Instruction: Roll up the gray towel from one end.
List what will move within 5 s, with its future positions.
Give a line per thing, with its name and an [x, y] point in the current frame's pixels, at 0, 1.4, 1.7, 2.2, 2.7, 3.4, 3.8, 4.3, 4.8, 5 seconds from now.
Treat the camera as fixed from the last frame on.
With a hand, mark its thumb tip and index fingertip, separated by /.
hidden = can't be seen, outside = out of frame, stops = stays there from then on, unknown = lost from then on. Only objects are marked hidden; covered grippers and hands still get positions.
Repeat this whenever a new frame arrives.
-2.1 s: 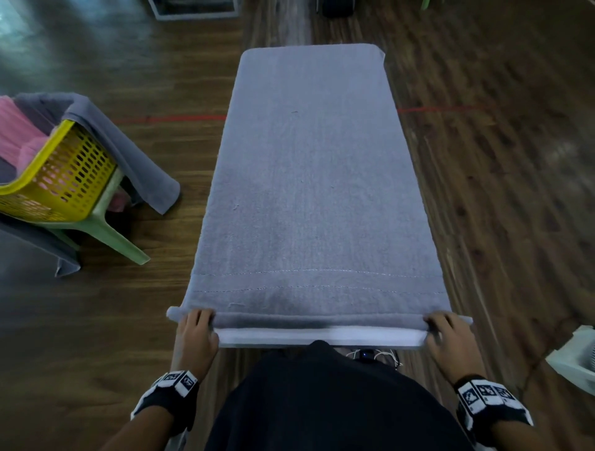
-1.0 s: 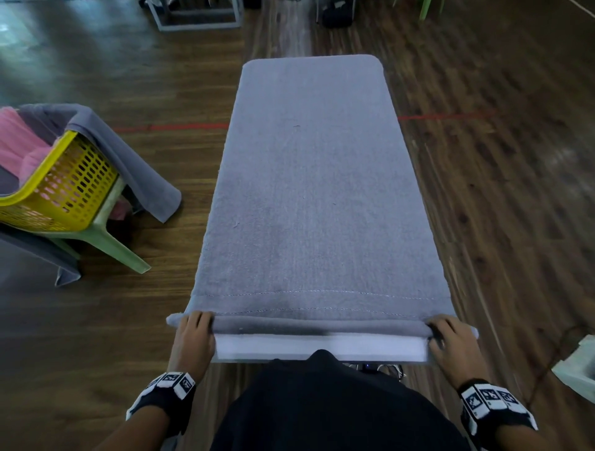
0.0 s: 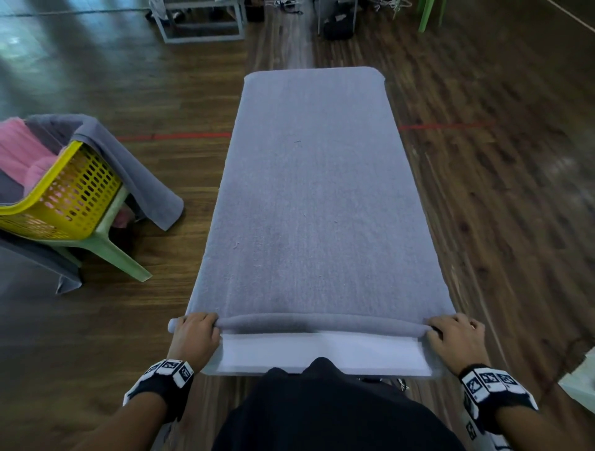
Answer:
gray towel: [318, 197] [318, 181] [318, 175] [317, 173] [319, 196] [319, 199] [320, 198] [319, 198] [319, 205] [319, 210]
left hand: [215, 329]/[217, 331] [220, 292]/[223, 290] [219, 291]/[225, 283] [216, 296]/[225, 288] [209, 356]/[219, 343] [217, 358]/[223, 325] [215, 337]/[222, 313] [218, 324]/[227, 304] [227, 322]/[231, 311] [225, 334]/[231, 324]
right hand: [432, 335]/[426, 332] [419, 293]/[412, 284] [420, 300]/[413, 286] [418, 295]/[411, 283] [432, 356]/[424, 337] [421, 346]/[416, 323] [423, 316]/[417, 302] [415, 313]/[415, 302] [410, 330]/[404, 314] [411, 324]/[408, 318]

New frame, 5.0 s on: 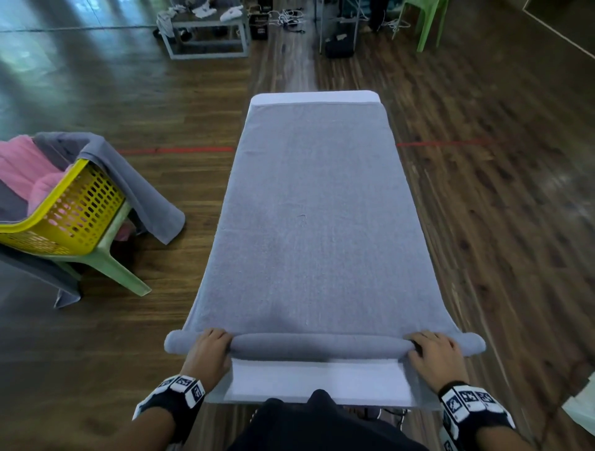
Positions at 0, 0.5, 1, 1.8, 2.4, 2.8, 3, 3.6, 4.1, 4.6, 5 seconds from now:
gray towel: [321, 235] [322, 234] [322, 232] [323, 235] [313, 238] [320, 257] [322, 256] [323, 243] [323, 241] [315, 252] [320, 254]
left hand: [226, 361]/[232, 350] [226, 352]/[229, 344] [233, 321]/[238, 309] [229, 339]/[240, 320] [214, 323]/[222, 316] [236, 368]/[239, 358] [242, 340]/[246, 331] [245, 323]/[241, 307] [248, 331]/[252, 302] [230, 327]/[229, 322] [238, 342]/[243, 316]
right hand: [413, 354]/[409, 346] [408, 347]/[403, 334] [411, 329]/[403, 320] [406, 341]/[402, 323] [387, 334]/[377, 314] [418, 362]/[408, 347] [421, 348]/[412, 342] [412, 326]/[414, 307] [415, 324]/[414, 299] [395, 320]/[395, 314] [405, 330]/[403, 310]

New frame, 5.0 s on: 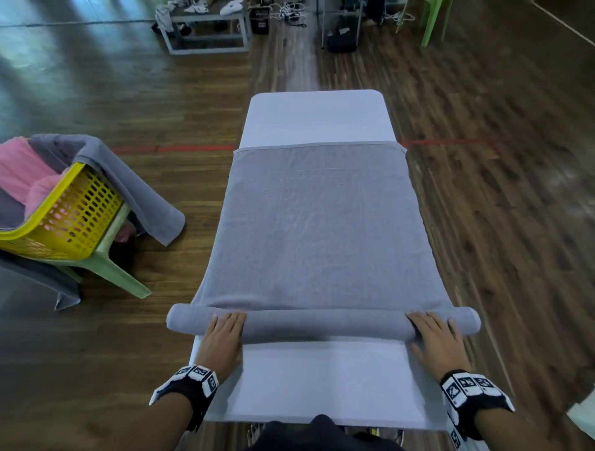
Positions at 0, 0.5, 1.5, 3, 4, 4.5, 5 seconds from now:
gray towel: [322, 266] [323, 271] [324, 277] [328, 291] [325, 310] stops
left hand: [237, 358]/[242, 331] [238, 347]/[240, 332] [240, 315]/[244, 306] [248, 353]/[247, 327] [242, 331]/[244, 319] [245, 318]/[246, 307] [241, 313]/[242, 304]
right hand: [410, 346]/[408, 325] [408, 334]/[402, 317] [403, 316]/[399, 301] [408, 333]/[413, 306] [404, 334]/[399, 314] [402, 329]/[400, 314] [408, 313]/[403, 308]

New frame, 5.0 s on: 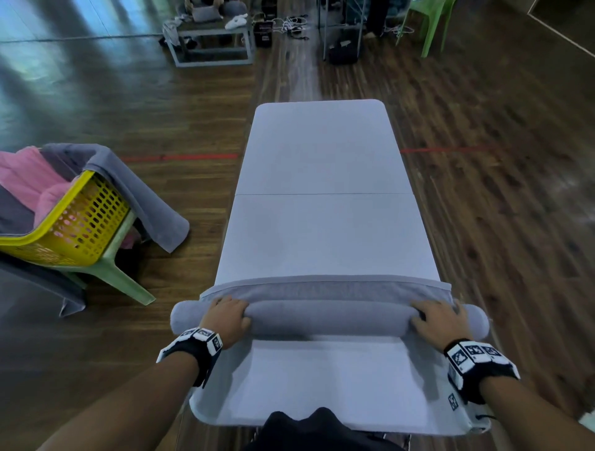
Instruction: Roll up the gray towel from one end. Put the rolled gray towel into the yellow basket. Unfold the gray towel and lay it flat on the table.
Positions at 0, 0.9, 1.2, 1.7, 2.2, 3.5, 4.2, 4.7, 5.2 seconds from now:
gray towel: [330, 315] [326, 281] [331, 327] [337, 316] hidden hidden hidden [42, 232] [42, 232]
left hand: [247, 317]/[249, 308] [261, 313]/[256, 306] [324, 322]/[308, 324] [321, 404]/[319, 389] unknown
right hand: [413, 316]/[408, 313] [395, 324]/[399, 315] [341, 338]/[356, 331] [312, 349]/[348, 297] unknown

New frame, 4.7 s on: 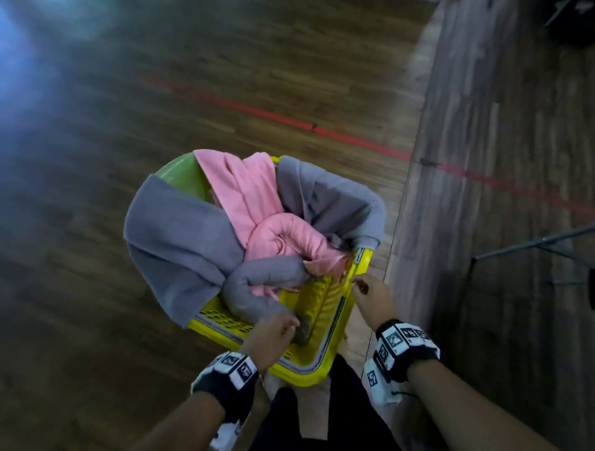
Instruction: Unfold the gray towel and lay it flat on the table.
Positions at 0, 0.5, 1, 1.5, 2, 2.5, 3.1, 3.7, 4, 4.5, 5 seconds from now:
gray towel: [332, 203] [322, 210] [321, 206] [400, 203] [584, 124] outside [592, 217] [527, 295] [529, 300] [517, 275] [516, 285]
left hand: [291, 331]/[297, 329] [360, 248]/[364, 247] [369, 247]/[369, 247] [456, 183]/[442, 195] unknown
right hand: [354, 290]/[348, 283] [367, 249]/[367, 243] [378, 234]/[374, 234] outside unknown

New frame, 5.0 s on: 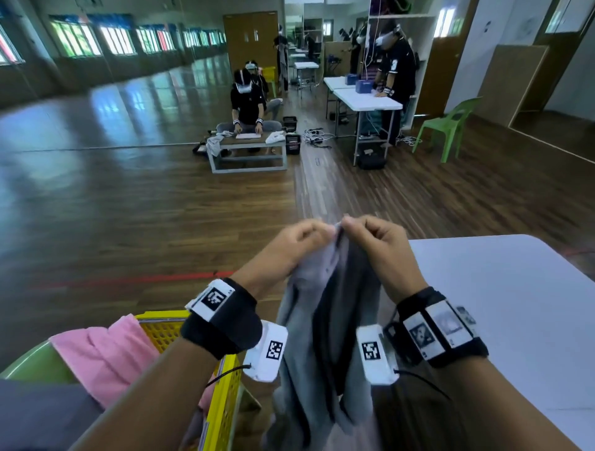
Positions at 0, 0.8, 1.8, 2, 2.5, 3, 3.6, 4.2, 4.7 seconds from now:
gray towel: [324, 339] [342, 336] [332, 351] [340, 353] [329, 329] [322, 334] [325, 327] [358, 334] [384, 328]
left hand: [331, 230]/[336, 240] [340, 226]/[348, 234] [346, 250]/[341, 267] [354, 253]/[348, 268] [320, 224]/[334, 223] [325, 215]/[337, 227] [295, 186]/[295, 202] [378, 246]/[367, 255] [391, 243]/[386, 248]
right hand: [343, 221]/[354, 249] [339, 209]/[349, 232] [351, 216]/[354, 227] [343, 211]/[353, 209] [350, 232]/[349, 220] [330, 225]/[329, 228] [338, 242]/[334, 245] [373, 236]/[367, 236] [392, 236]/[388, 241]

